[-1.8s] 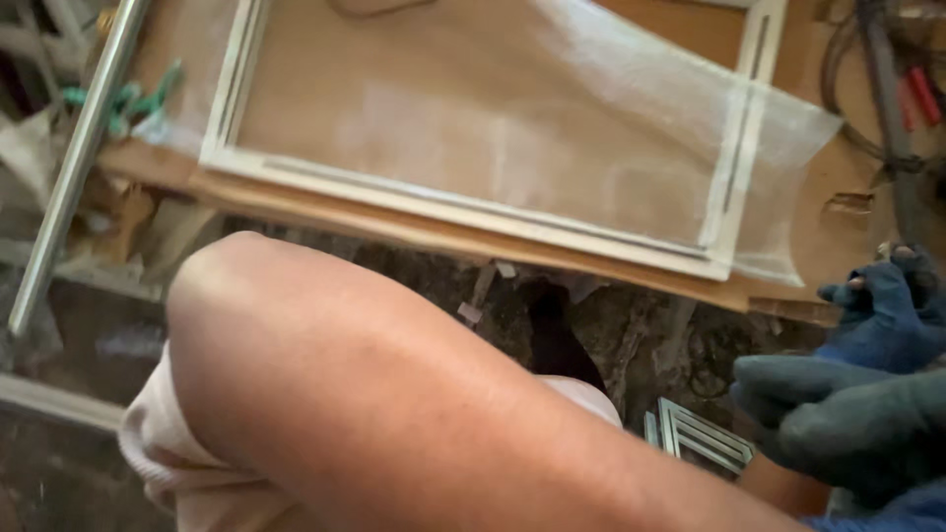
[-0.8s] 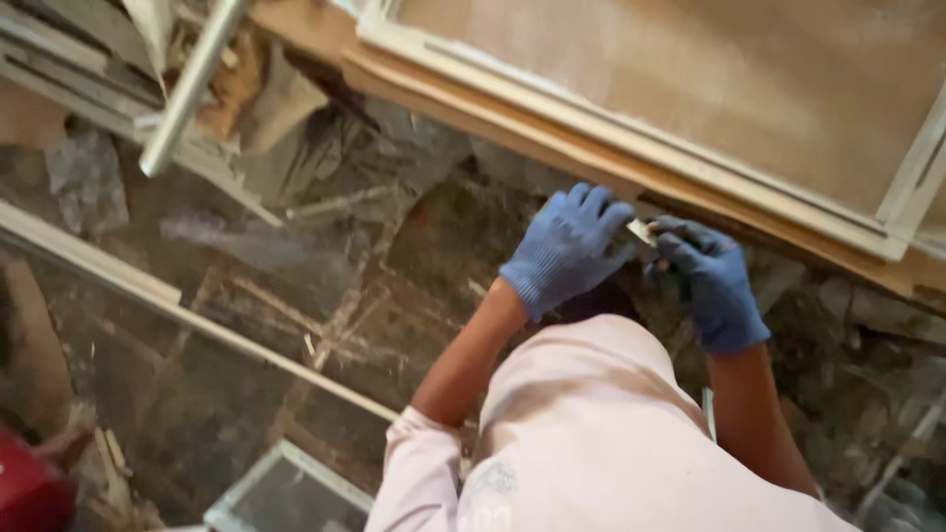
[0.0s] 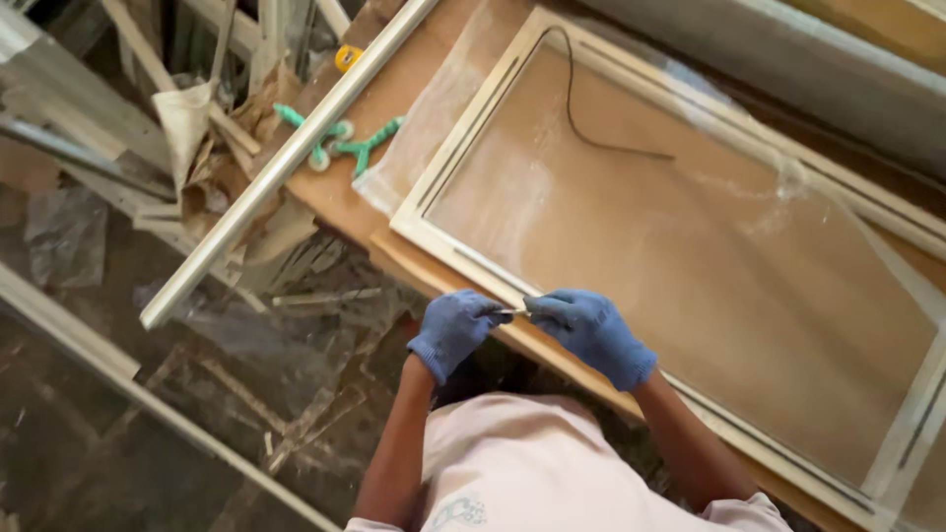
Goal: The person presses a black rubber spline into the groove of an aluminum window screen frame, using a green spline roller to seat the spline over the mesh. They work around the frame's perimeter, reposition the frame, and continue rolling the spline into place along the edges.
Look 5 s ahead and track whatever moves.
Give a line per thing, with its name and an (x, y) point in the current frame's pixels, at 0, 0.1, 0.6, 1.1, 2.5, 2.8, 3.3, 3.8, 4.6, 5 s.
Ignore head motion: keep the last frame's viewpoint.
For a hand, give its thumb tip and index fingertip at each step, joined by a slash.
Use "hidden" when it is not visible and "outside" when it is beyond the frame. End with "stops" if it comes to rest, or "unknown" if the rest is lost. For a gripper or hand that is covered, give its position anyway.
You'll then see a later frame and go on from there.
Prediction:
small metal blade tool: (513, 310) (520, 279) (553, 135) (581, 14) (555, 2) (550, 1) outside outside stops
left hand: (504, 316)/(501, 309) (506, 291)/(500, 280) (452, 229)/(452, 188) (437, 205)/(443, 191) (551, 79)/(548, 42) stops
right hand: (542, 322)/(533, 304) (558, 282)/(543, 267) (622, 0)/(623, 5) outside/(591, 7) outside outside outside outside outside outside

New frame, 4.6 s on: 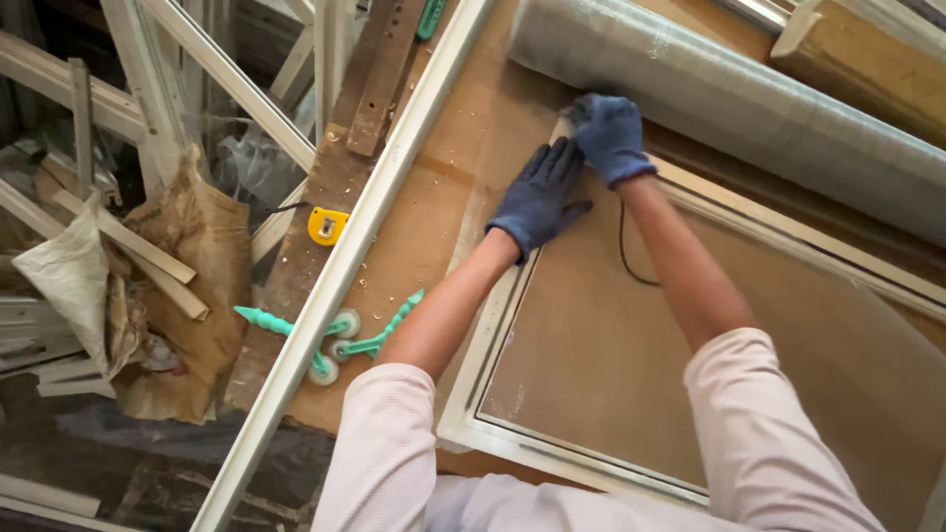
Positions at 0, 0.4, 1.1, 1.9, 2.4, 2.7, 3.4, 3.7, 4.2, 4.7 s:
small metal blade tool: (568, 112) (568, 110) hidden hidden (584, 21) (574, 40) (548, 90) (541, 104) (521, 100) hidden
right hand: (562, 99)/(567, 97) (565, 97)/(568, 101) (559, 92)/(552, 92) (557, 98)/(558, 100) (629, 20)/(624, 25) (585, 91)/(583, 95) (557, 91)/(553, 94) (548, 87)/(540, 88) (530, 80)/(523, 79) (489, 28)/(501, 32)

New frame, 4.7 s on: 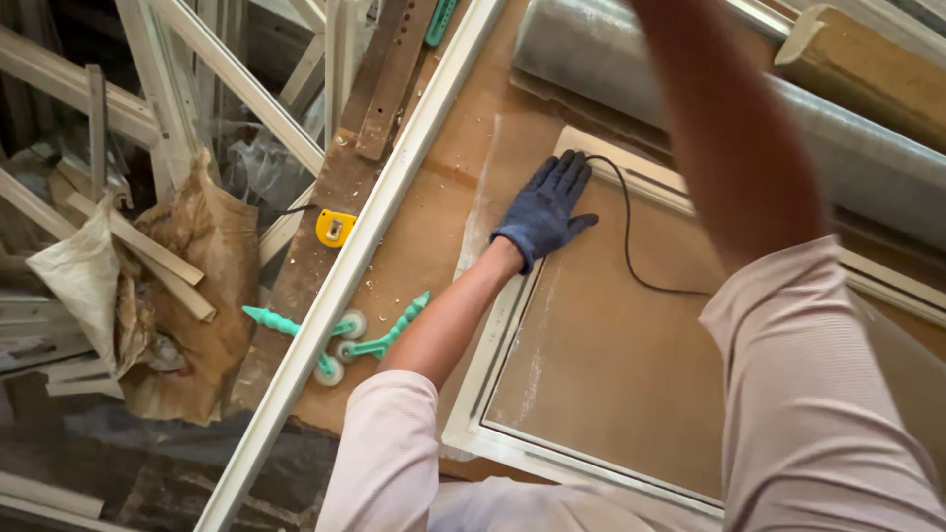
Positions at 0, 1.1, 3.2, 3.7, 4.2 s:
white window screen frame with mesh: (707, 362) (707, 362) hidden (792, 309) (748, 321)
left hand: (595, 220)/(583, 164) (570, 524)/(561, 516) unknown
right hand: (492, 29)/(504, 33) (720, 276)/(751, 257) unknown

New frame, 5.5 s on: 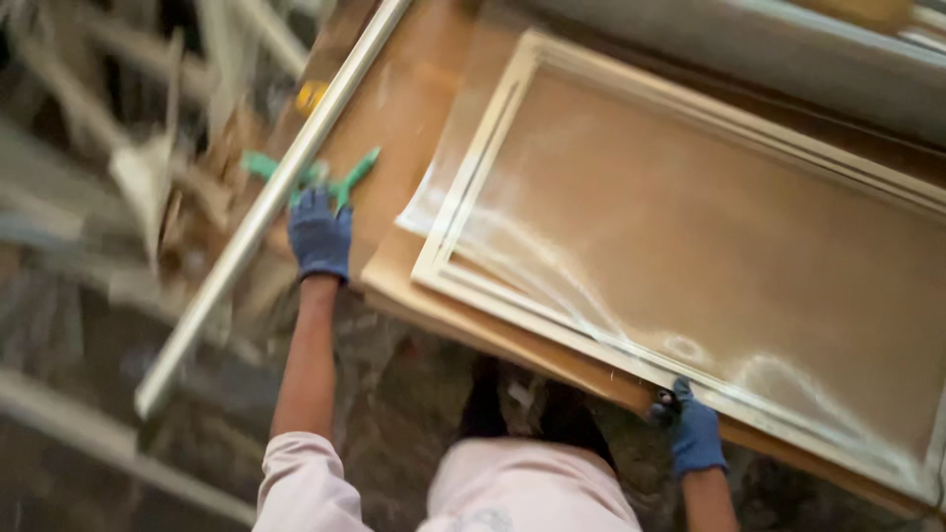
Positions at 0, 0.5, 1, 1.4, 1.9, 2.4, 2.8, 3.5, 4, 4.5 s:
white window screen frame with mesh: (702, 251) (717, 282) outside stops
green spline roller: (352, 177) (354, 191) (707, 493) outside outside outside outside outside outside outside
left hand: (357, 201)/(332, 178) (364, 193)/(354, 200) (701, 518)/(708, 505) outside outside outside outside/(926, 526) (912, 469)/(897, 495) (906, 471)/(898, 492) (904, 465)/(896, 486)
right hand: (680, 369)/(672, 378) (679, 391)/(672, 411) outside/(721, 506) outside outside/(846, 522) outside outside outside outside outside

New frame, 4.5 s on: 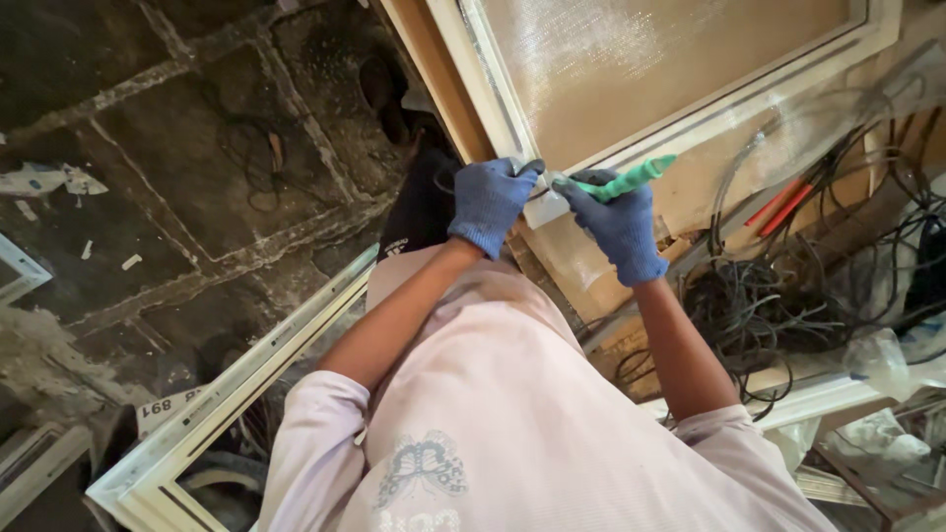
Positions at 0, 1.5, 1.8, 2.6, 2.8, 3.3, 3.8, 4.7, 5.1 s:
black rubber spline: (538, 192) (518, 199) (518, 199) (479, 190) (426, 158) (529, 101) stops
green spline roller: (621, 182) (608, 166) (602, 139) (554, 239) (585, 219) (590, 219) (592, 231) (570, 191) (588, 201)
left hand: (541, 164)/(518, 186) (522, 112)/(505, 143) (518, 122)/(499, 139) (465, 183)/(465, 175) (548, 171)/(545, 159) (547, 40)/(523, 32) (534, 41)/(522, 32) (536, 48)/(523, 40) (539, 48)/(524, 45)
right hand: (563, 186)/(566, 186) (551, 171)/(563, 172) (547, 156)/(560, 155) (554, 205)/(565, 199) (560, 208)/(572, 182) (555, 207)/(564, 192) (555, 214)/(565, 200) (542, 192)/(553, 193) (546, 191)/(556, 191)

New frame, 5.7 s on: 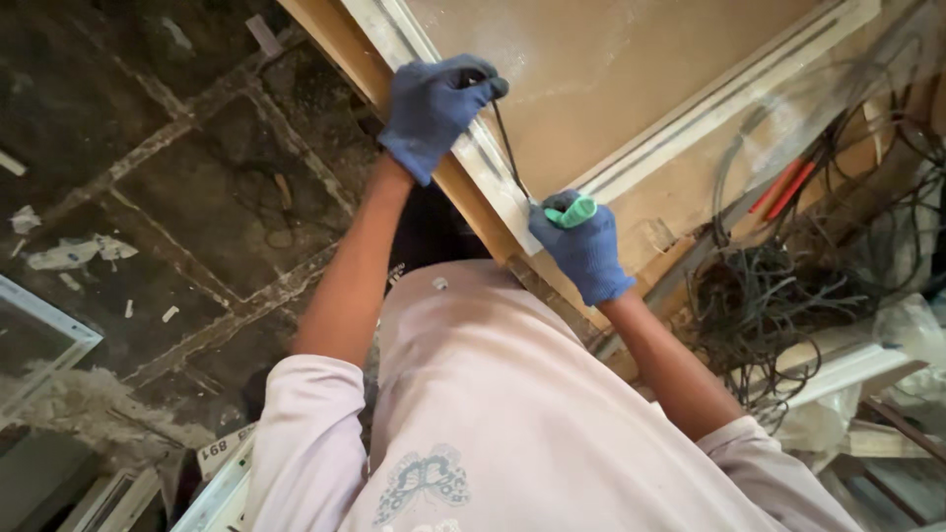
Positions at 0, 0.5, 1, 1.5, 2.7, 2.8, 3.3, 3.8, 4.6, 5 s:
black rubber spline: (504, 140) (503, 135) (461, 221) (445, 209) (496, 185) (496, 184) (485, 193) (502, 141) (529, 61) (497, 60)
green spline roller: (571, 213) (600, 241) (588, 195) (575, 144) (563, 137) (559, 127) (591, 122) (567, 217) (561, 205) (564, 200)
left hand: (505, 84)/(489, 82) (503, 97)/(495, 91) (400, 262)/(409, 260) (356, 228)/(350, 208) (480, 148)/(475, 172) (479, 149)/(474, 173) (462, 167)/(455, 169) unknown
right hand: (531, 207)/(542, 208) (563, 242)/(571, 238) (544, 200)/(550, 185) (529, 170)/(537, 160) (517, 167)/(528, 166) (512, 161)/(523, 159) (524, 145)/(528, 139) (534, 214)/(545, 196) (527, 203)/(536, 191) (526, 196)/(533, 191)

